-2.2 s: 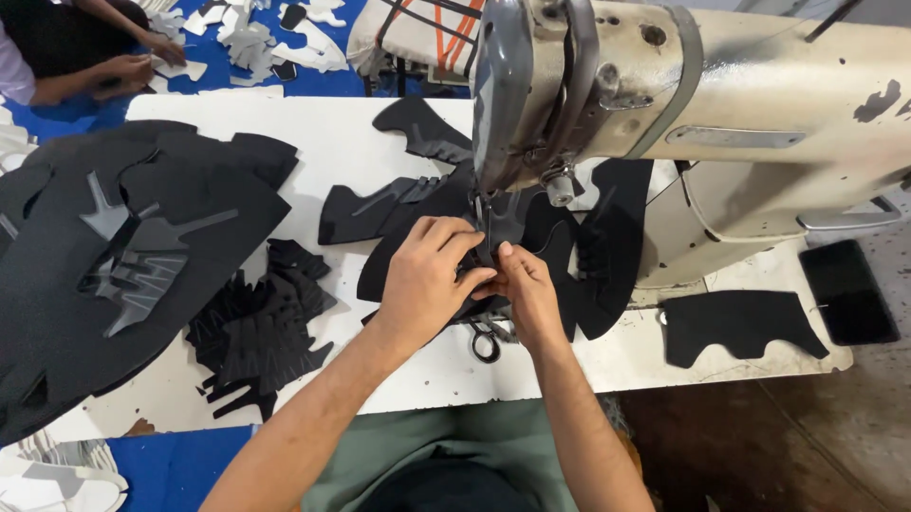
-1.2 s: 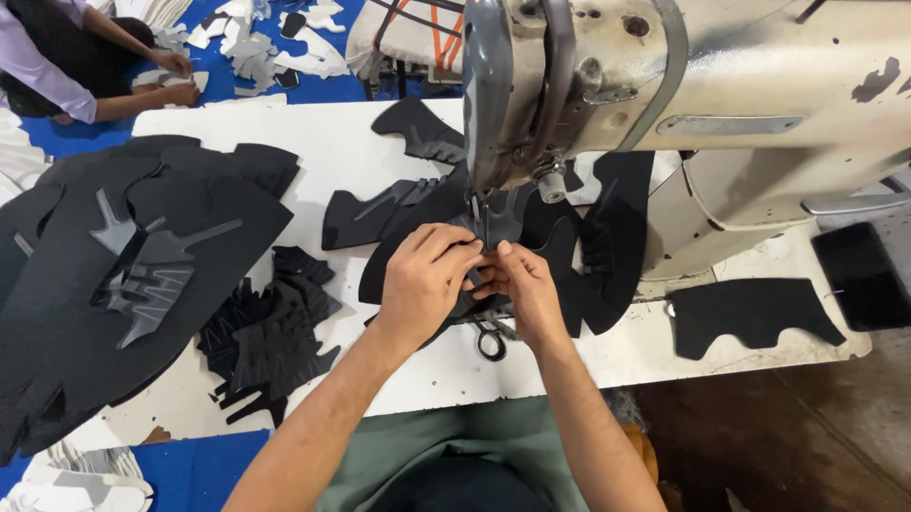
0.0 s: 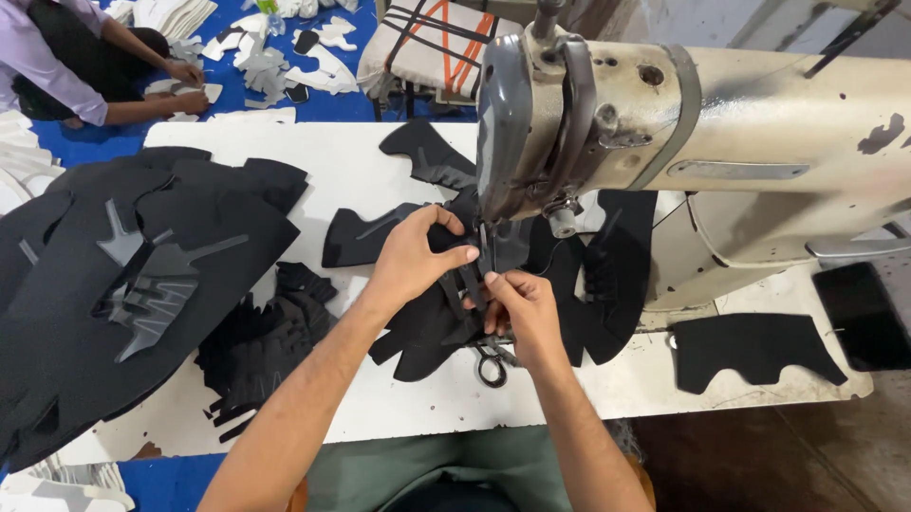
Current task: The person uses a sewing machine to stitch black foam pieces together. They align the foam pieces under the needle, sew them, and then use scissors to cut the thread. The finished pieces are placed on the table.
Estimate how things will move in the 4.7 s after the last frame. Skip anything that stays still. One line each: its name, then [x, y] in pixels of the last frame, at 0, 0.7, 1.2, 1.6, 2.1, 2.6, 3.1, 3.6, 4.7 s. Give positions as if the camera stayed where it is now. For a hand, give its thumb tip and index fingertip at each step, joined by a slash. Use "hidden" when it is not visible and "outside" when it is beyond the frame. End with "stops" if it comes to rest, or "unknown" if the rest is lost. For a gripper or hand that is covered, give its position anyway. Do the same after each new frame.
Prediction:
black foam shoe upper with grey overlays: [477, 277] [477, 273] [492, 281] [499, 285] [491, 281] [487, 280] [484, 273] stops
black foam shoe upper with dark ribbed overlays: [391, 220] [391, 220] [391, 220] [391, 220] [391, 220] [391, 220] [391, 220] [284, 286] [278, 155]
black-handled scissors: [490, 357] [490, 357] [490, 357] [490, 357] [490, 357] [490, 357] [490, 357] [460, 351] [447, 359]
left hand: [473, 253]/[452, 232] [471, 234]/[454, 214] [458, 245]/[444, 241] [464, 267]/[454, 253] [465, 262]/[455, 248] [465, 261]/[453, 248] [408, 291]/[387, 265] [384, 273]/[378, 263] [311, 211]/[305, 219]
right hand: [492, 273]/[484, 297] [494, 252]/[477, 291] [547, 323]/[542, 313] [625, 304]/[646, 269] [775, 278]/[833, 235] [764, 277]/[826, 236] [651, 329]/[667, 303] [489, 376]/[490, 333] [446, 383]/[461, 354]

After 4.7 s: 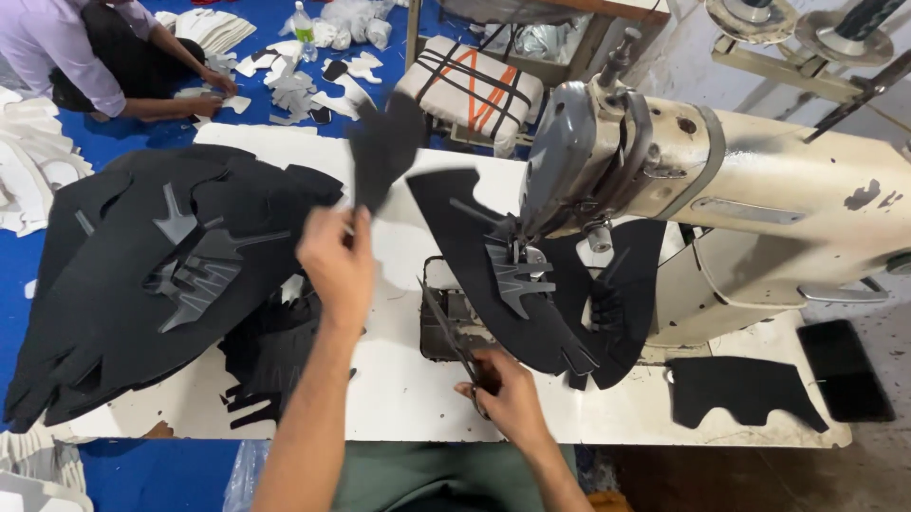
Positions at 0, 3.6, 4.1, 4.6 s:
black foam shoe upper with dark ribbed overlays: [382, 149] [411, 178] stops
black-handled scissors: [465, 358] [545, 315] stops
left hand: [363, 209]/[356, 217] [446, 346]/[448, 345] [419, 258]/[452, 263] [504, 285]/[499, 284]

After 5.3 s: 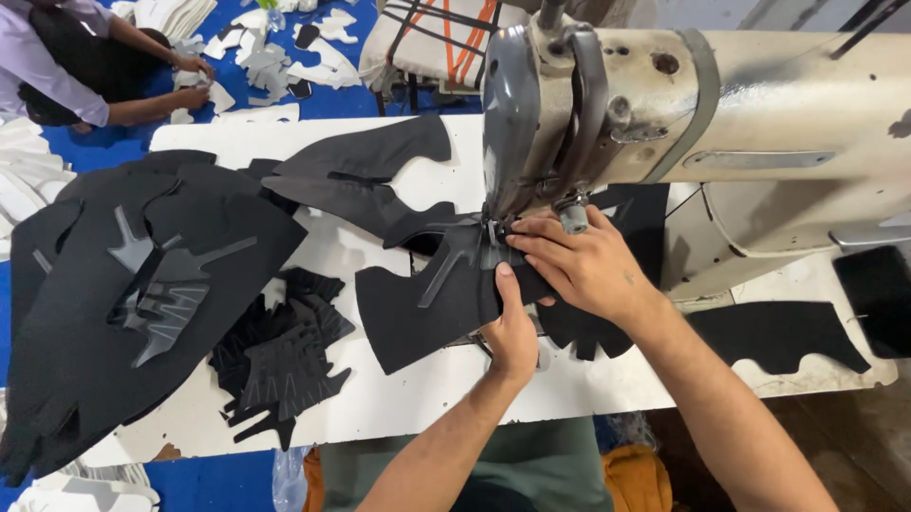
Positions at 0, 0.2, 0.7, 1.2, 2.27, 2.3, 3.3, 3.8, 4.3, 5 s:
black foam shoe upper with grey overlays: [484, 277] [484, 268] [486, 235] [485, 241] [497, 270] [497, 269] [501, 262] [497, 269] [497, 271] [508, 263]
left hand: [506, 267]/[514, 257] [498, 261]/[506, 259] [481, 245]/[474, 236] [490, 258]/[491, 250] [480, 242]/[477, 196] [480, 242]/[478, 196] [501, 278]/[492, 248] [490, 248]/[483, 244] [491, 256]/[486, 244] [487, 268]/[492, 257]
right hand: [533, 261]/[514, 238] [538, 267]/[520, 237] [511, 285]/[516, 242] [514, 287]/[515, 244] [546, 279]/[525, 246] [546, 279]/[525, 246] [539, 299]/[518, 251] [540, 297]/[510, 261] [543, 300]/[507, 258] [567, 303]/[540, 246]

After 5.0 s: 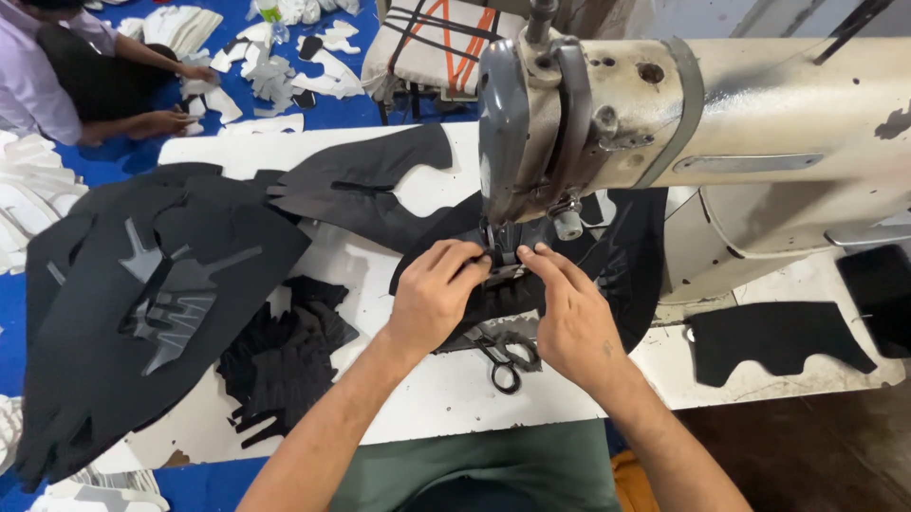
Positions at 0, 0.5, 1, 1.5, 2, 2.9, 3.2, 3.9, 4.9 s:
black foam shoe upper with grey overlays: [501, 270] [500, 273] [501, 273] [484, 274] [491, 273] [478, 279] [479, 280] [498, 287] [487, 275]
left hand: [479, 275]/[483, 264] [476, 271]/[483, 254] [484, 274]/[485, 261] [468, 257]/[461, 241] [479, 255]/[456, 246] [475, 240]/[461, 221] [474, 237]/[461, 218] [466, 251]/[456, 235] [467, 261]/[438, 241]
right hand: [558, 307]/[528, 252] [560, 305]/[525, 252] [560, 300]/[530, 265] [531, 306]/[488, 263] [560, 282]/[503, 262] [540, 306]/[490, 258] [536, 304]/[490, 256] [574, 334]/[567, 289] [769, 271]/[829, 228]

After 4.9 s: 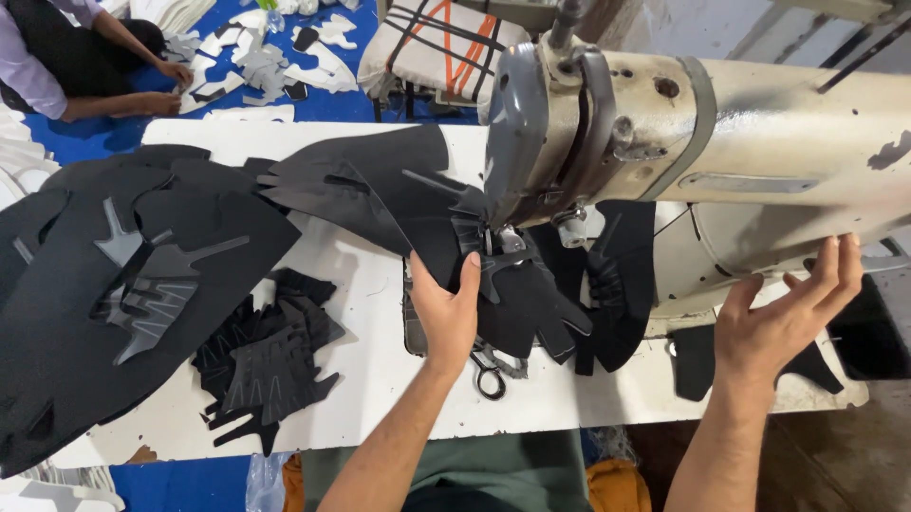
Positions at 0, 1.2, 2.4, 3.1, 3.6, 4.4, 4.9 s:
left hand: [473, 255]/[444, 233] [489, 269]/[498, 269] [476, 257]/[478, 246] [466, 227]/[465, 225] [492, 272]/[488, 253] [487, 251]/[481, 244] [476, 276]/[485, 264]
right hand: [763, 284]/[825, 246] [545, 273]/[522, 246] [513, 305]/[498, 256] [533, 282]/[515, 254] [532, 276]/[517, 250] [533, 292]/[496, 260] [546, 293]/[518, 257]

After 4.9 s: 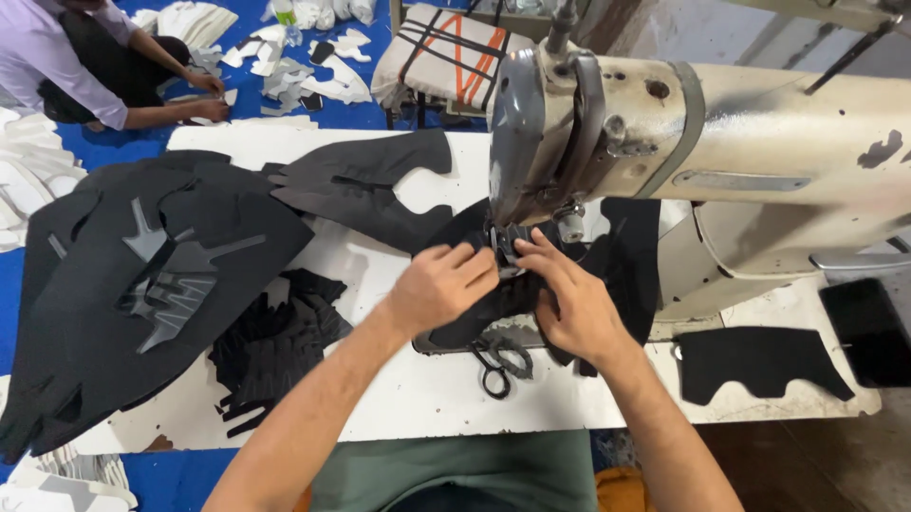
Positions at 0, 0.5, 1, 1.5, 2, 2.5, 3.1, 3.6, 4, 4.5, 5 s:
black foam shoe upper with grey overlays: [505, 270] [510, 271] [512, 267] [511, 267] [500, 271] [487, 269] [493, 272] [504, 273] [505, 264] [504, 269] [484, 257]
left hand: [479, 278]/[488, 266] [492, 269]/[494, 255] [491, 274]/[496, 263] [489, 268]/[486, 259] [483, 244]/[463, 214] [483, 229]/[476, 193] [474, 234]/[461, 207] [471, 246]/[463, 231] [473, 242]/[460, 236] [473, 238]/[460, 229] [492, 270]/[492, 277]
right hand: [549, 295]/[520, 259] [544, 289]/[527, 255] [548, 288]/[527, 255] [542, 304]/[500, 262] [559, 285]/[511, 260] [541, 296]/[499, 255] [537, 331]/[532, 296] [549, 318]/[576, 258] [542, 308]/[570, 251] [529, 314]/[571, 262] [571, 256]/[583, 227]

